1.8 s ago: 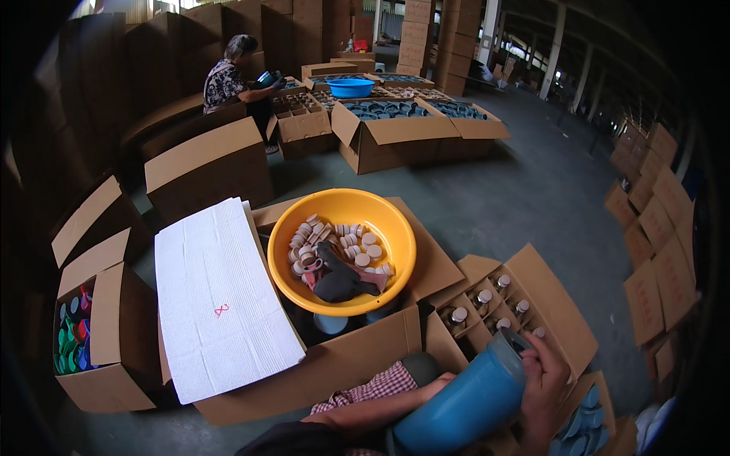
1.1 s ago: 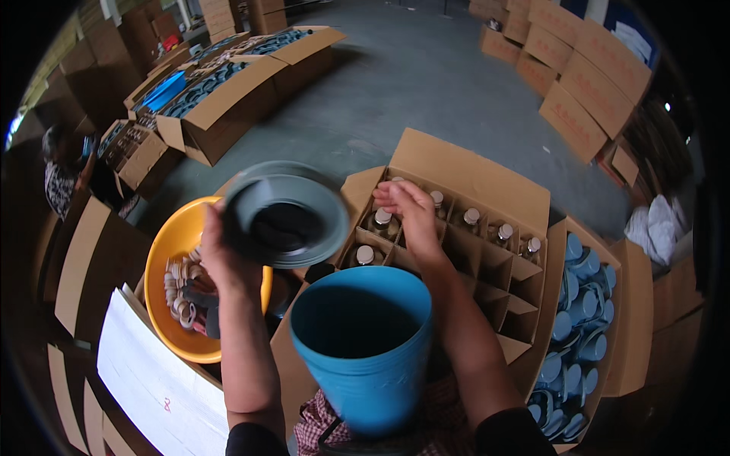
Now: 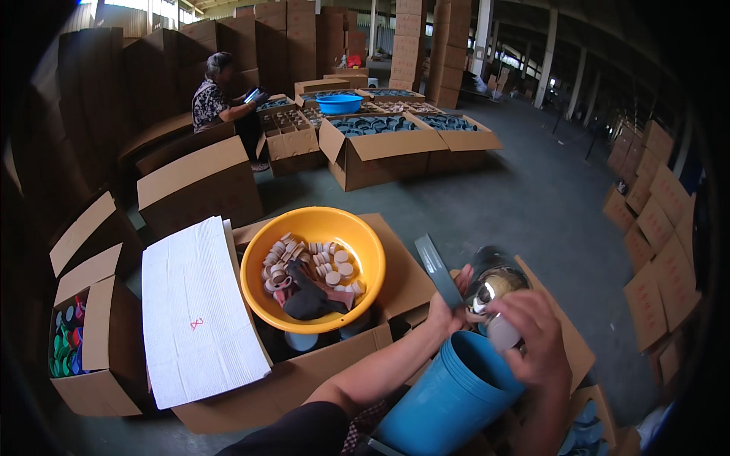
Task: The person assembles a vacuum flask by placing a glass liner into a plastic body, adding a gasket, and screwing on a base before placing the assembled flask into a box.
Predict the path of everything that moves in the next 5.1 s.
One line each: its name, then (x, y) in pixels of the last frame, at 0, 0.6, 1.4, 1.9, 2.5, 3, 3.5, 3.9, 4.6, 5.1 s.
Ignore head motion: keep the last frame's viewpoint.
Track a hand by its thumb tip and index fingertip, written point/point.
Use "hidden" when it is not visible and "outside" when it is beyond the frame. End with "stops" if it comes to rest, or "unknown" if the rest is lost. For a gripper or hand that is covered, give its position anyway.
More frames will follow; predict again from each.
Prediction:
blue plastic flask body: (447, 401) (447, 401) (486, 430) (484, 434) (468, 445) (459, 443) (465, 436) (462, 439) outside outside
grey round flask base: (439, 274) (464, 315) (530, 374) (520, 385) (538, 409) (540, 407) (542, 404) (537, 412) (526, 427) outside
silver glass liner: (497, 291) (537, 362) hidden hidden hidden hidden hidden hidden hidden hidden
left hand: (455, 268)/(474, 269) (507, 349)/(512, 348) (526, 383)/(531, 366) (481, 436)/(516, 382) (524, 428)/(528, 397) (550, 415)/(542, 394) (525, 410)/(533, 390) (531, 412)/(525, 399) (519, 423)/(534, 412) (498, 444)/(498, 455)
right hand: (502, 349)/(501, 301) (568, 383)/(565, 327) (574, 383)/(556, 348) (556, 431)/(541, 397) (575, 401)/(559, 372) (568, 381)/(559, 355) (575, 392)/(564, 363) (564, 402)/(543, 387) (557, 427)/(537, 416) outside

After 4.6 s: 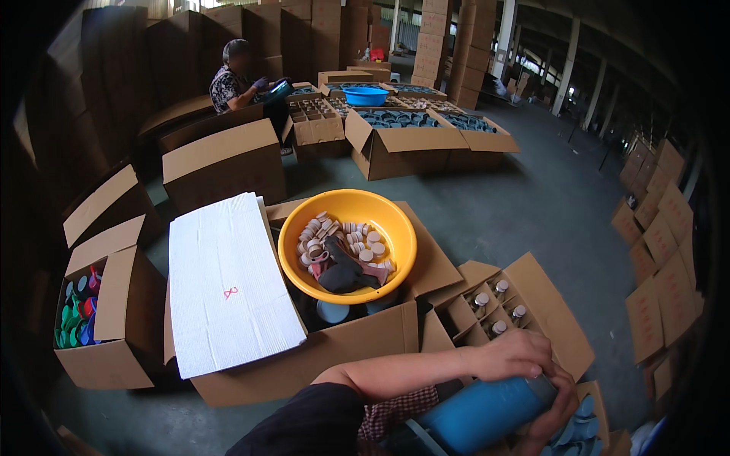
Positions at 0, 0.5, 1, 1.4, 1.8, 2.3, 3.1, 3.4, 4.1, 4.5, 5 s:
blue plastic flask body: (477, 416) (466, 437) (478, 434) (481, 435) (480, 435) (470, 444) (472, 399) (432, 397) outside outside outside
grey round flask base: (541, 385) (537, 422) (551, 407) (554, 410) (549, 412) (534, 432) (518, 344) (445, 314) (608, 452) outside hidden
left hand: (537, 377)/(547, 370) (510, 413)/(509, 426) (504, 393)/(497, 404) (507, 393)/(493, 408) (503, 406)/(500, 406) (513, 423)/(506, 439) (459, 365)/(463, 378) (411, 366)/(422, 377) (479, 411)/(476, 417) (471, 415)/(469, 422) (463, 415)/(461, 422)
right hand: (567, 385)/(548, 378) (542, 432)/(544, 410) (562, 416)/(565, 404) (561, 408)/(563, 401) (554, 411)/(560, 403) (533, 440)/(534, 424) (526, 442)/(521, 422) outside unknown

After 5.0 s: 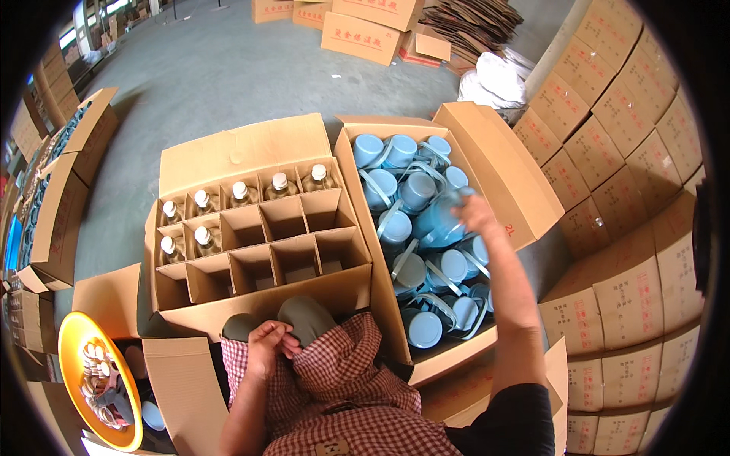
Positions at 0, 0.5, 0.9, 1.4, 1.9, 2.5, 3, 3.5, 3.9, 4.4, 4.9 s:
blue plastic flask body: (443, 222) (449, 184) stops
blue plastic flask body: hidden hidden (463, 218) (429, 211) (280, 289) (268, 315) (243, 299) stops
grey round flask base: hidden hidden hidden hidden (217, 200) (194, 270) (164, 279) (112, 270) (127, 264) (161, 254) (113, 253)
silver glass liner: (205, 241) (205, 241) (205, 241) (205, 241) (205, 241) (205, 241) hidden hidden hidden (211, 230) (113, 228)
left hand: (280, 326)/(289, 329) (277, 329)/(285, 334) (278, 326)/(286, 331) (301, 264)/(318, 270) (244, 290)/(257, 288) (191, 277)/(197, 262) (140, 296)/(137, 256) (112, 268)/(114, 259) (136, 285)/(127, 254) (155, 267)/(169, 258) (120, 233)/(123, 210)
right hand: (452, 211)/(458, 208) (451, 202)/(457, 202) (474, 207)/(471, 215) (496, 229)/(494, 228) (326, 368)/(314, 350) (209, 261)/(222, 256) (193, 199)/(159, 202) (189, 205)/(186, 204) (220, 232)/(218, 215) (220, 240)/(198, 219) (132, 266)/(93, 278)

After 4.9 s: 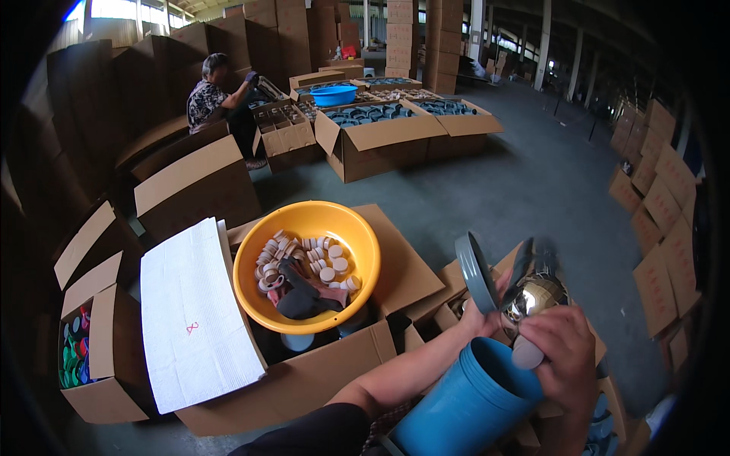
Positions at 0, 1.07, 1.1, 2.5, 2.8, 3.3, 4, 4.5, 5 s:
blue plastic flask body: (468, 401) (468, 401) (468, 401) (426, 426) (425, 423) (420, 435) (407, 439) (445, 435) (447, 437)
grey round flask base: (476, 274) (508, 289) (518, 300) (515, 393) (513, 395) (517, 412) (511, 398) (533, 408) (534, 409)
silver glass liner: (533, 296) (518, 397) (518, 397) hidden hidden hidden hidden hidden hidden
left hand: (501, 278)/(516, 270) (488, 288)/(482, 266) (497, 303)/(486, 270) (492, 426)/(508, 395) (480, 426)/(507, 391) (487, 441)/(504, 400) (516, 443)/(521, 432) (526, 397)/(527, 395) (533, 410)/(524, 395)
right hand: (537, 352)/(526, 323) (563, 385)/(558, 352) (572, 378)/(567, 346) (564, 394)/(533, 394) (572, 379)/(534, 387) (554, 415)/(523, 391) (556, 366)/(526, 394) (576, 420)/(542, 414) (577, 405)/(544, 406)

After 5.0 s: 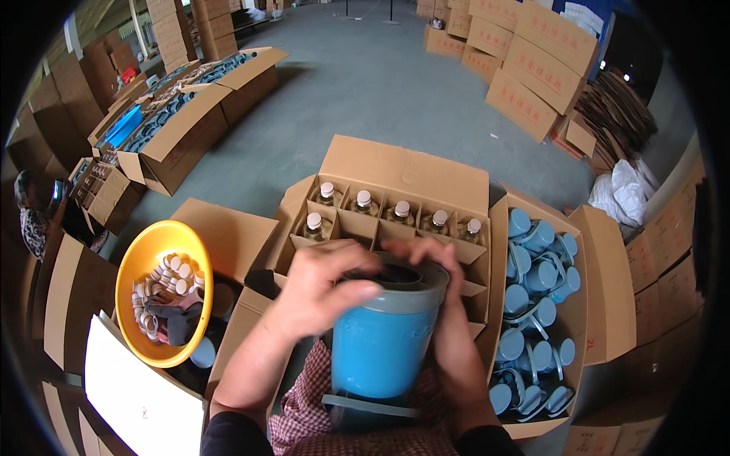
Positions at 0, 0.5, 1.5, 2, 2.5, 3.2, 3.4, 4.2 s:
blue plastic flask body: (382, 342) (380, 393) (366, 353) (382, 353) (601, 352) (576, 314) (568, 315) (572, 308)
grey round flask base: (397, 280) (405, 324) (371, 255) (334, 257) (572, 285) hidden hidden hidden
blue plastic flask body: hidden hidden hidden hidden hidden (545, 308) (545, 308) (533, 259)
left hand: (378, 289)/(369, 276) (338, 267)/(367, 261) (321, 315)/(342, 322) (324, 324)/(341, 317) (434, 329)/(437, 327) (438, 351)/(443, 348) (437, 354)/(442, 351) (424, 354)/(429, 353)
right hand: (454, 242)/(414, 267) (465, 306)/(435, 325) (437, 396)/(428, 367) outside/(418, 449) (603, 411)/(593, 412) (575, 307)/(580, 311) (561, 322)/(565, 319) (547, 250)/(549, 258)

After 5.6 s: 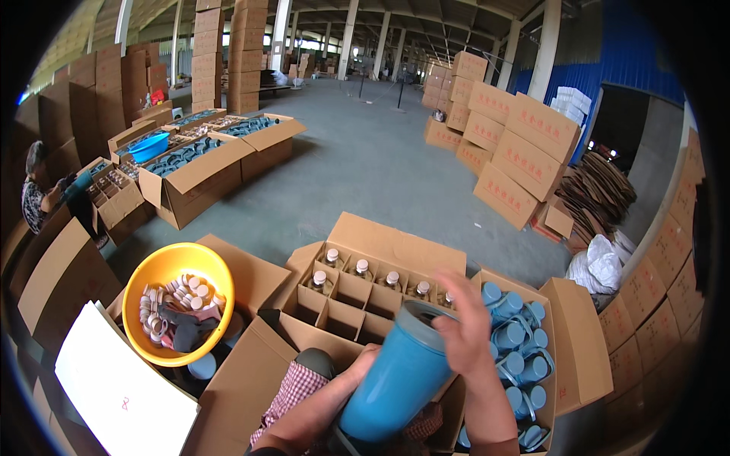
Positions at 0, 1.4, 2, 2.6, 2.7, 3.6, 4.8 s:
blue plastic flask body: (397, 376) (330, 332) (330, 332) (330, 332) (330, 332) (372, 358) (376, 363)
grey round flask base: (431, 324) (307, 266) (289, 270) (307, 271) (313, 262) (394, 293) (407, 301)
silver glass liner: (319, 282) hidden (339, 241) (395, 264) (391, 279) hidden hidden
left hand: (392, 352)/(399, 356) (281, 257)/(290, 255) (302, 265)/(312, 261) (337, 272)/(350, 278) (345, 261)/(365, 269) (382, 288)/(387, 285) (415, 306)/(405, 287)
right hand: (438, 310)/(441, 277) (320, 280)/(320, 275) (346, 236)/(335, 208) (424, 260)/(414, 230) (422, 282)/(406, 256) (435, 282)/(410, 289) (451, 277)/(417, 258)

